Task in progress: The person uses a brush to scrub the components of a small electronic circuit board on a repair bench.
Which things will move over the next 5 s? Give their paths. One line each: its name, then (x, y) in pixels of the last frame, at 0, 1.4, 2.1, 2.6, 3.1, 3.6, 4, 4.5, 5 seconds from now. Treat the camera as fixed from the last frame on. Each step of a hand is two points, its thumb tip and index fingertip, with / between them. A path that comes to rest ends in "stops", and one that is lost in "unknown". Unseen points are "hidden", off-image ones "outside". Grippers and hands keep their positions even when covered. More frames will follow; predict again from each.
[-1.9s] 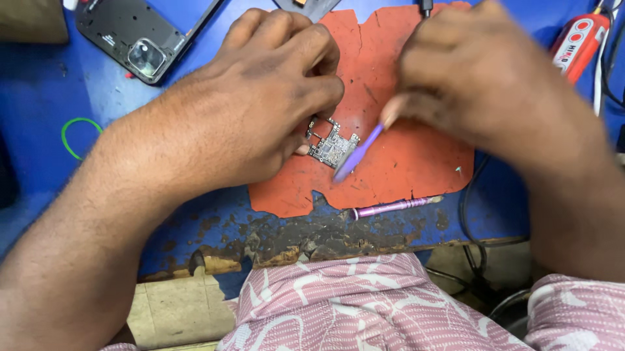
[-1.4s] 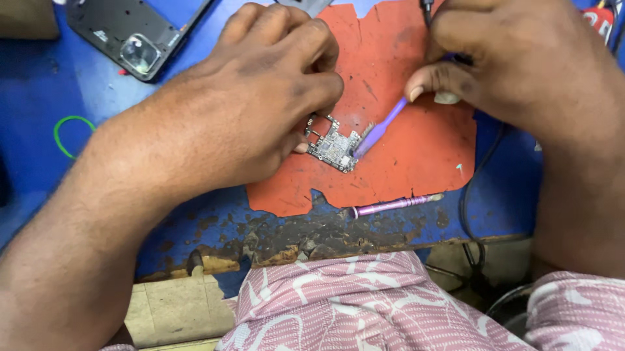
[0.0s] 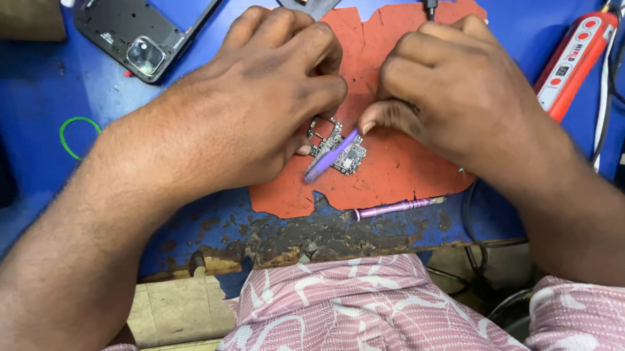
purple toothbrush: (353, 137) (388, 100) (389, 98) (357, 138) (386, 103) (367, 125) (383, 105) (362, 125) (385, 105)
right hand: (382, 121)/(412, 89) (377, 98)/(418, 63) (379, 99)/(421, 65) (380, 130)/(413, 94) (379, 103)/(418, 67) (387, 121)/(420, 90) (373, 101)/(411, 67) (389, 113)/(419, 84) (373, 105)/(408, 68)

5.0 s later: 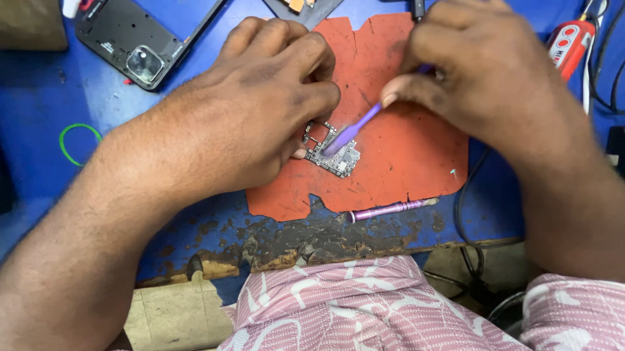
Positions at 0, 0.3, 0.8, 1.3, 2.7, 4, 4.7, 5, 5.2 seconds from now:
purple toothbrush: (377, 108) (373, 113) (359, 122) (370, 115) (376, 105) (376, 105) (361, 117) (367, 112) (368, 114)
right hand: (365, 108)/(398, 72) (379, 114)/(410, 82) (379, 115)/(412, 87) (375, 116)/(406, 82) (363, 101)/(398, 69) (379, 109)/(408, 81) (374, 111)/(408, 83) (371, 107)/(404, 79) (370, 113)/(398, 80)

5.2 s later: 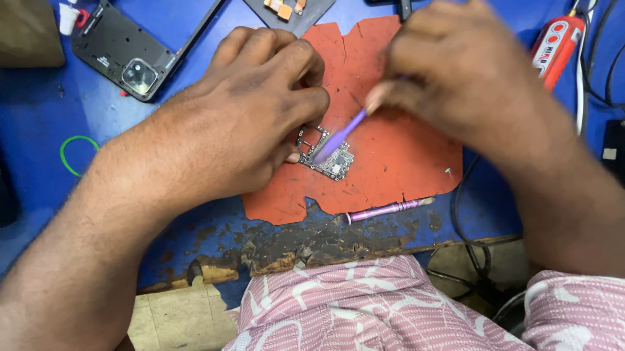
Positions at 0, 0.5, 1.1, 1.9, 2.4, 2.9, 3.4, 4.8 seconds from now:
purple toothbrush: (361, 115) (348, 139) (365, 124) (364, 128) (349, 131) (367, 107) (385, 96) (255, 29)
left hand: (290, 139)/(307, 121) (290, 143)/(304, 124) (287, 143)/(304, 124) (288, 142)/(304, 125) (292, 149)/(301, 128) (289, 143)/(300, 129) (334, 123)/(360, 54) (248, 48)/(241, 28)
right hand: (364, 114)/(390, 81) (366, 129)/(393, 98) (372, 117)/(396, 84) (372, 122)/(394, 90) (374, 121)/(398, 88) (358, 106)/(385, 71) (405, 83)/(399, 79) (359, 165)/(303, 129)

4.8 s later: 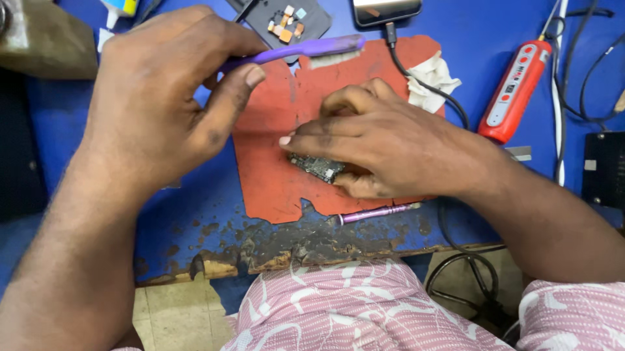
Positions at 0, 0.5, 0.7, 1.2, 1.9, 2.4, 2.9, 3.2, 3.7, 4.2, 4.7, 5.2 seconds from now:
purple toothbrush: (256, 59) (247, 61) (265, 118) (275, 143) (268, 129) (269, 131) (273, 119) (289, 132) (287, 129) (287, 124) (289, 129) (284, 127)
small circuit board: (319, 165) (330, 129) (330, 137) (329, 140) (326, 142) (324, 142) (322, 142) (324, 141) (323, 141) (325, 140) (322, 140) (320, 140)
left hand: (249, 74)/(245, 59) (253, 74)/(246, 56) (266, 126)/(253, 113) (255, 159)/(278, 143) (255, 137)/(262, 128) (257, 146)/(267, 133) (279, 134)/(285, 123) (262, 141)/(289, 125) (268, 132)/(284, 125) (270, 128)/(284, 121) (273, 129)/(285, 125) (283, 127)/(294, 124)
right hand: (348, 178)/(296, 145) (330, 153)/(342, 93) (359, 134)/(351, 99) (358, 139)/(338, 112) (358, 157)/(347, 114) (353, 163)/(349, 117) (356, 165)/(347, 118) (357, 166)/(347, 116) (358, 168)/(347, 115) (359, 173)/(346, 116) stops

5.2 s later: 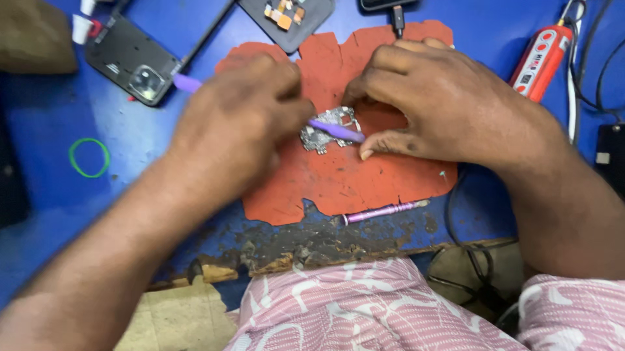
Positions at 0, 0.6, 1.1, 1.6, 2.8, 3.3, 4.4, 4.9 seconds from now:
purple toothbrush: (291, 116) (278, 104) (282, 107) (280, 106) (277, 104) (270, 94) (281, 111) (284, 113)
left hand: (290, 116)/(301, 113) (275, 113)/(288, 108) (270, 113)/(287, 105) (271, 115)/(284, 107) (268, 113)/(288, 105) (264, 106)/(279, 100) (268, 114)/(276, 108) (269, 114)/(282, 108)

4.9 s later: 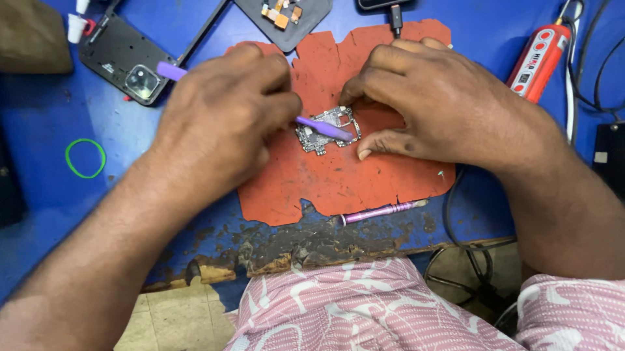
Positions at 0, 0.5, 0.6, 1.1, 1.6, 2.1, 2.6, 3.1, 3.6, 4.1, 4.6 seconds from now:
purple toothbrush: (279, 112) (274, 107) (255, 95) (262, 98) (268, 104) (281, 120) (277, 112) (281, 109) (287, 117) (271, 106) (269, 106)
left hand: (265, 113)/(277, 107) (256, 108)/(268, 105) (254, 109)/(269, 101) (264, 113)/(270, 108) (265, 118)/(276, 112) (269, 122)/(281, 116) (266, 108)/(277, 104) (278, 115)/(290, 106) (274, 123)/(282, 118) (272, 113)/(286, 110) (267, 117)/(280, 112)

